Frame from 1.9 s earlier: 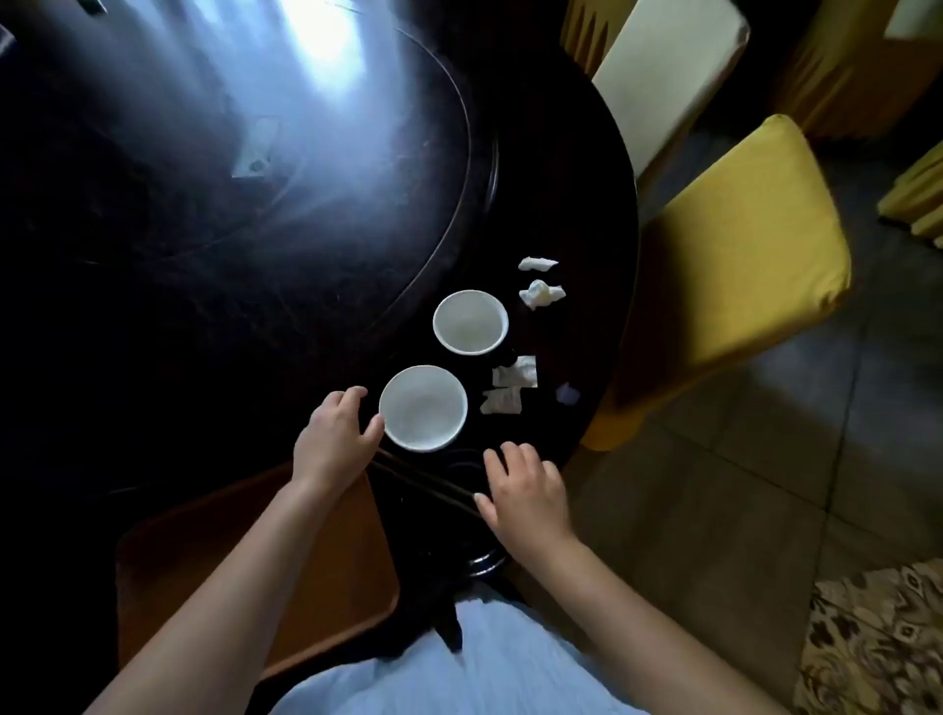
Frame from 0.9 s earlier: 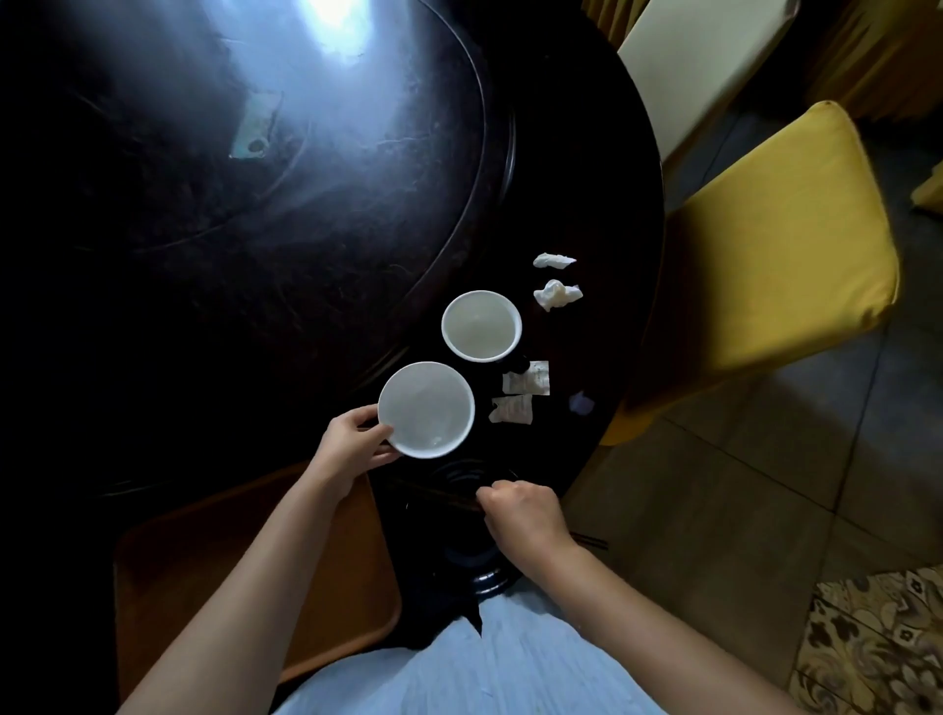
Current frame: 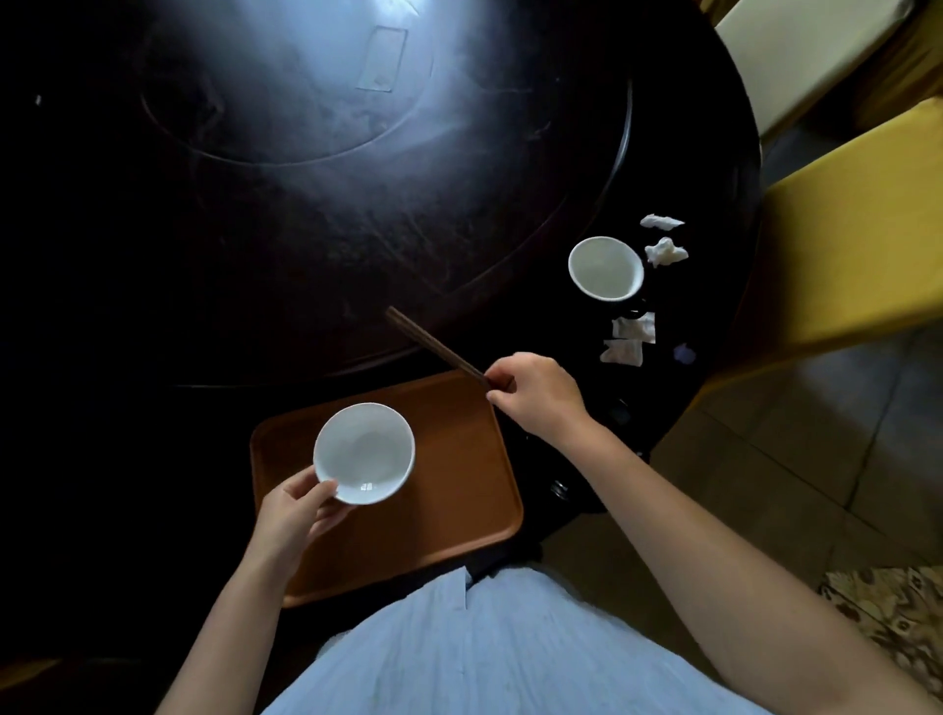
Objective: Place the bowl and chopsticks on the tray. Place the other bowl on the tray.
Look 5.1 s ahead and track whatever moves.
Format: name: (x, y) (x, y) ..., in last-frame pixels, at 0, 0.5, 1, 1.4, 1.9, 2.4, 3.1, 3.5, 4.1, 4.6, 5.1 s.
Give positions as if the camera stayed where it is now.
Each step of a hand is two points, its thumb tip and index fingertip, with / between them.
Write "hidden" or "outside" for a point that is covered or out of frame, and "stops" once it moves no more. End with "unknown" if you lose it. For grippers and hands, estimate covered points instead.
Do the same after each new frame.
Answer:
white bowl: (364, 453) (317, 477) (318, 476) (335, 465) (336, 464) (335, 460) (349, 435) stops
dark wooden chopsticks: (486, 380) (378, 403) (397, 408) (398, 407) (398, 398) (407, 398) (407, 398) (407, 398) (407, 398) (407, 398) hidden
black cup with white interior: (606, 270) (606, 270) (606, 270) (606, 270) (606, 270) (606, 270) (606, 270) (606, 270) (603, 270) (605, 271) (496, 405)
black saucer: (572, 460) (572, 460) (572, 460) (572, 460) (572, 460) (572, 460) (572, 460) (572, 460) (592, 445) (553, 423) (464, 464)
left hand: (337, 482)/(336, 462) (281, 493)/(268, 473) (281, 488)/(260, 462) (300, 467)/(288, 443) (292, 467)/(280, 446) (299, 485)/(301, 471) (399, 502)/(411, 504) (553, 413)/(541, 373) (545, 405)/(552, 405) (493, 429)/(508, 411) (425, 467)/(412, 461)
right hand: (485, 389)/(482, 376) (391, 395)/(382, 395) (405, 406)/(400, 409) (411, 406)/(406, 409) (439, 420)/(429, 417) (445, 429)/(433, 407) (500, 419)/(499, 402) (622, 337)/(621, 289) (638, 307)/(626, 305) (619, 322)/(621, 312) (532, 437)/(530, 444)

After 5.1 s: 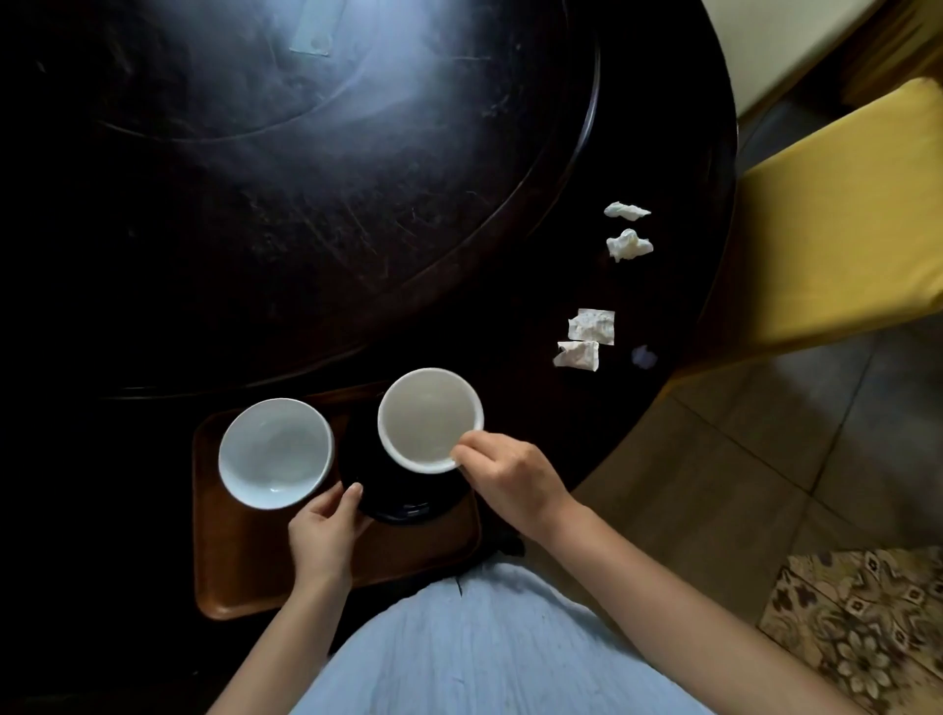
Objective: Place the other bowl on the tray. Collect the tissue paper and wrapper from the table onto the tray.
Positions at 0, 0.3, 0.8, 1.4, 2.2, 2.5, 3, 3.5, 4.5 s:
black cup with white interior: (430, 420) (403, 442) (399, 442) (388, 445) stops
torn paper wrapper: (585, 339) (585, 339) (585, 339) (585, 339) (585, 339) (585, 339) (586, 335) (596, 323) (580, 300)
left hand: (357, 484)/(347, 475) (353, 485)/(352, 489) (381, 505)/(391, 507) (349, 493)/(343, 491) (449, 534)/(460, 529) (557, 396)/(555, 348) (587, 352)/(594, 327) (595, 334)/(601, 310) (577, 307)/(576, 303)
right hand: (469, 455)/(466, 463) (451, 469)/(444, 477) (433, 452)/(447, 414) (429, 432)/(429, 401) (496, 428)/(492, 428) (613, 348)/(610, 316) (599, 321)/(594, 307) (605, 306)/(604, 307) (627, 264)/(623, 227)

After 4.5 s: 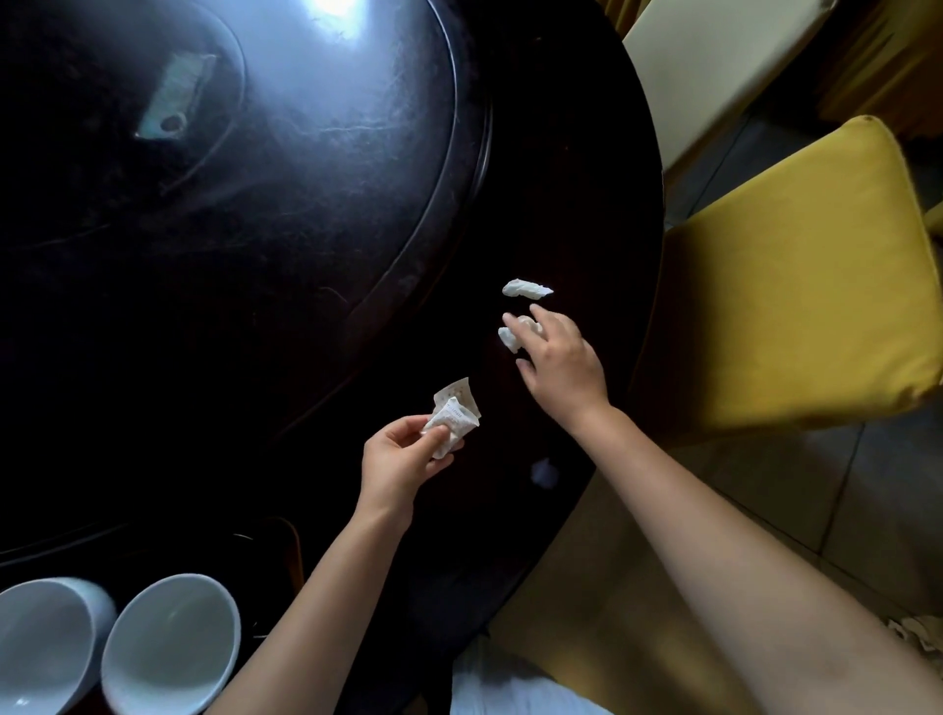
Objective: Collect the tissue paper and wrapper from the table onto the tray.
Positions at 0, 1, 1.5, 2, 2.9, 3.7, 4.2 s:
torn paper wrapper: (454, 414) (426, 425) (360, 498) outside outside outside outside
large crumpled tissue: (516, 335) (514, 310) (441, 481) outside outside outside outside
small twisted tissue: (526, 289) (510, 294) (436, 452) outside outside outside outside
left hand: (447, 427)/(449, 419) (419, 436)/(422, 427) (344, 522)/(349, 507) outside outside outside outside
right hand: (522, 358)/(514, 314) (530, 307)/(516, 300) (455, 494)/(441, 475) outside outside outside outside

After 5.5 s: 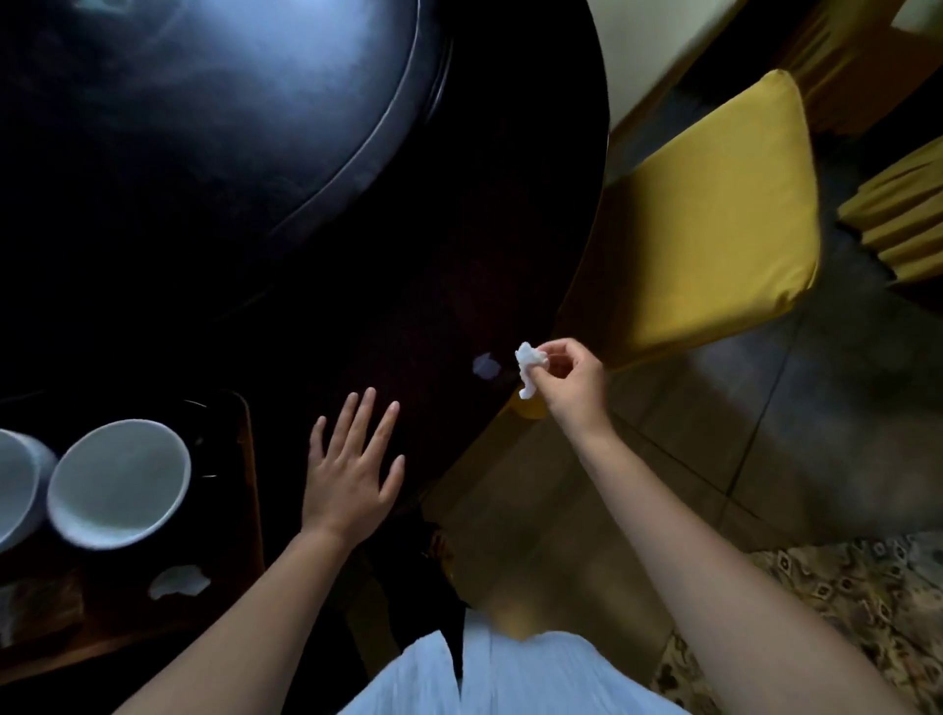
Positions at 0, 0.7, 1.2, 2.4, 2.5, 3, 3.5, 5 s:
large crumpled tissue: (529, 367) (479, 327) (473, 395) (467, 449) (465, 459) (360, 526) (181, 612) (41, 637)
left hand: (400, 458)/(388, 404) (399, 456)/(389, 404) (398, 456)/(390, 405) (401, 456)/(389, 402) (402, 456)/(388, 401) (241, 596)/(245, 559) (22, 675)/(45, 601) outside
right hand: (526, 363)/(535, 356) (490, 319)/(486, 315) (486, 394)/(478, 389) (481, 452)/(473, 445) (478, 462)/(470, 455) (382, 530)/(371, 522) (201, 622)/(190, 606) (152, 612)/(154, 597)

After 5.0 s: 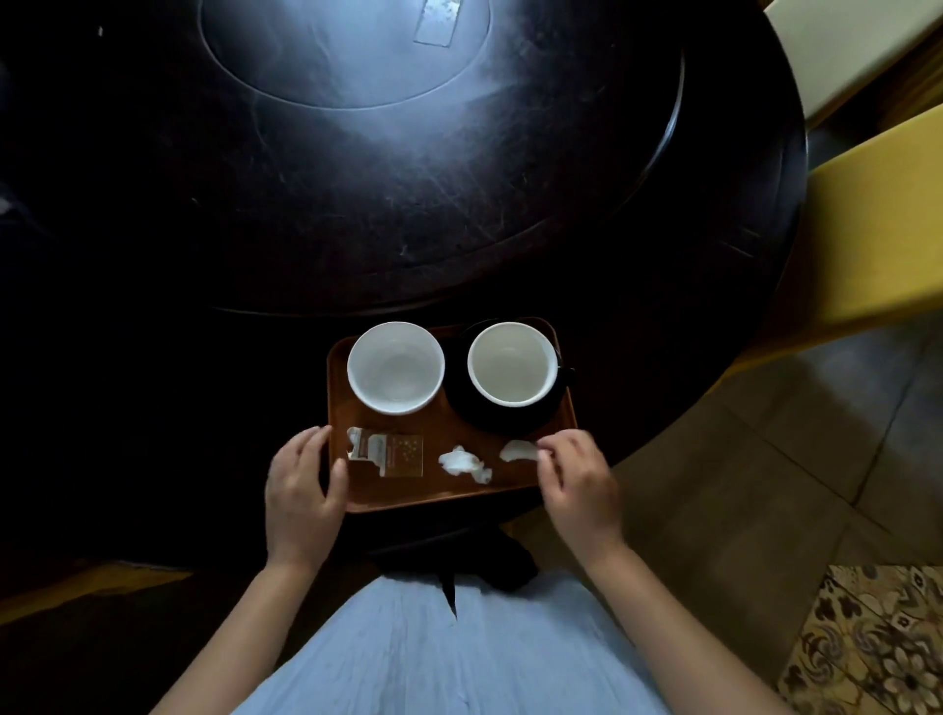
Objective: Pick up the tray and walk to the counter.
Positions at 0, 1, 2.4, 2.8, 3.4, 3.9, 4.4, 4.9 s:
white bowl: (395, 367) (427, 378) (458, 368) (541, 335) (643, 434) outside outside hidden
dark wooden chopsticks: hidden hidden (512, 344) (607, 325) hidden hidden hidden hidden
black cup with white interior: (513, 364) (546, 388) (585, 378) (689, 373) (787, 587) outside outside hidden
black saucer: (507, 400) (535, 419) (570, 412) (654, 412) (711, 597) outside outside hidden
brown tray: (451, 416) (477, 427) (510, 419) (589, 409) (641, 549) outside outside hidden
torn paper wrapper: (385, 453) (408, 461) (436, 455) (497, 426) (536, 492) (550, 707) outside outside
large crumpled tissue: (464, 464) (487, 481) (521, 477) (589, 472) (596, 601) outside outside outside
small twisted tissue: (519, 451) (548, 475) (586, 470) (667, 481) (679, 682) outside outside hidden
left hand: (341, 457)/(325, 428) (364, 433)/(361, 417) (400, 425)/(399, 390) (463, 386)/(473, 353) (515, 430)/(553, 417) (569, 634)/(622, 647) outside unknown
right hand: (543, 454)/(540, 445) (597, 440)/(602, 433) (637, 426)/(620, 415) (712, 436)/(709, 411) (777, 682)/(788, 647) outside outside unknown

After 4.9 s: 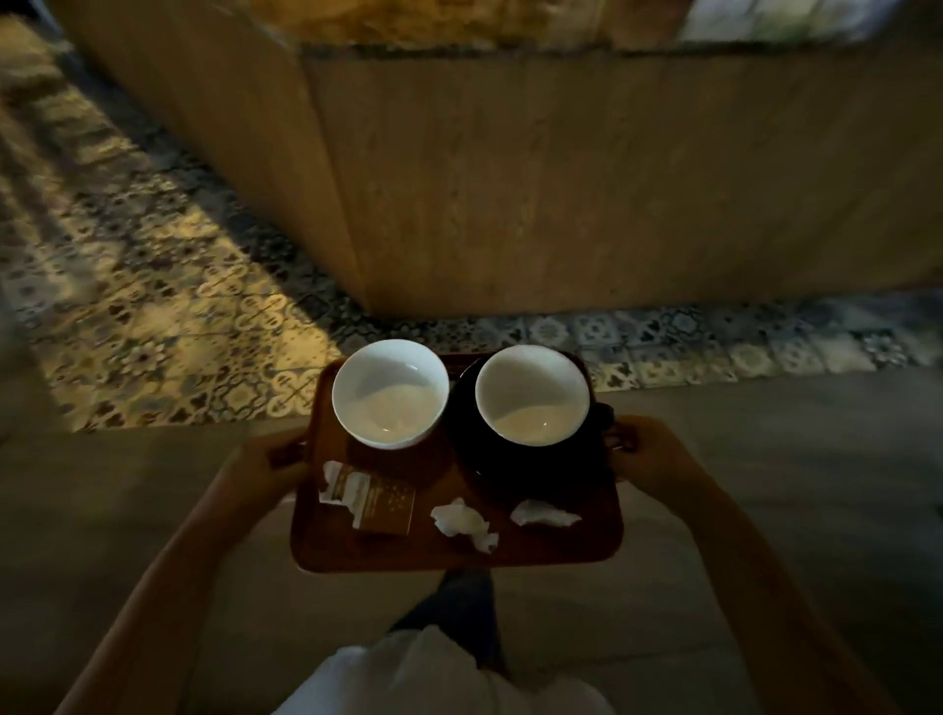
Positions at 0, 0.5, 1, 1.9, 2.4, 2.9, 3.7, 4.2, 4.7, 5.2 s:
white bowl: (390, 394) (588, 271) (730, 221) (828, 154) (856, 102) (845, 23) outside outside outside outside
black cup with white interior: (533, 398) (702, 307) (831, 250) (911, 167) (922, 106) (910, 26) outside outside outside outside
black saucer: (525, 453) (684, 345) (818, 283) (907, 193) (926, 134) (907, 57) outside outside outside outside
brown tray: (457, 464) (627, 337) (765, 276) (866, 194) (889, 140) (870, 65) (777, 6) outside outside (730, 1)
torn paper wrapper: (367, 498) (554, 336) (706, 274) (822, 198) (860, 148) (840, 72) (747, 12) outside (706, 3) (702, 6)
large crumpled tissue: (464, 523) (621, 377) (765, 308) (874, 217) (902, 163) (880, 87) (782, 26) (750, 9) (738, 16) (734, 18)
small twisted tissue: (545, 515) (690, 390) (828, 318) (924, 218) (942, 156) (920, 80) (817, 20) (779, 3) (768, 11) (764, 13)
left hand: (318, 470)/(334, 436) (516, 309)/(540, 285) (664, 253)/(689, 234) (789, 182)/(805, 167) (824, 141)/(854, 113) (804, 59)/(819, 41) outside outside outside outside
right hand: (607, 457)/(598, 454) (744, 369)/(737, 363) (868, 309)/(873, 294) outside/(942, 208) outside (928, 65)/(933, 55) (832, 3)/(824, 7) outside outside outside/(784, 0)

